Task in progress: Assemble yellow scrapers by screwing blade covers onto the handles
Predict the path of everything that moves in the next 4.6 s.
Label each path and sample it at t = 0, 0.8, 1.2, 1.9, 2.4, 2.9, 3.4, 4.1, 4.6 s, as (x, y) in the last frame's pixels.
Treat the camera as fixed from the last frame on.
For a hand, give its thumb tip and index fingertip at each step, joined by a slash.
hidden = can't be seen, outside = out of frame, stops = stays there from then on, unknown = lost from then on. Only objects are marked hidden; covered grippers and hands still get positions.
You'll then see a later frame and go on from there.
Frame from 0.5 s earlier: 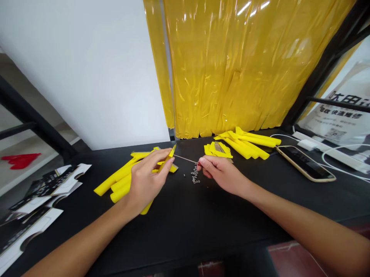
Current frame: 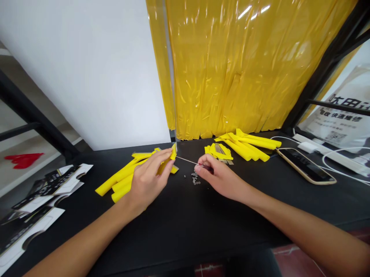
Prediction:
left hand: (171, 162)/(174, 155) (168, 162)/(172, 153) (169, 163)/(173, 152) (169, 163)/(172, 153) (171, 163)/(173, 154) (171, 165)/(174, 155) (173, 166)/(179, 156) (174, 166)/(178, 159) (170, 153)/(166, 145)
right hand: (198, 166)/(200, 171) (198, 165)/(199, 172) (198, 166)/(199, 171) (198, 165)/(198, 173) (200, 163)/(202, 181) (198, 166)/(203, 179) (199, 168)/(200, 175) (198, 168)/(205, 180) (201, 173)/(199, 172)

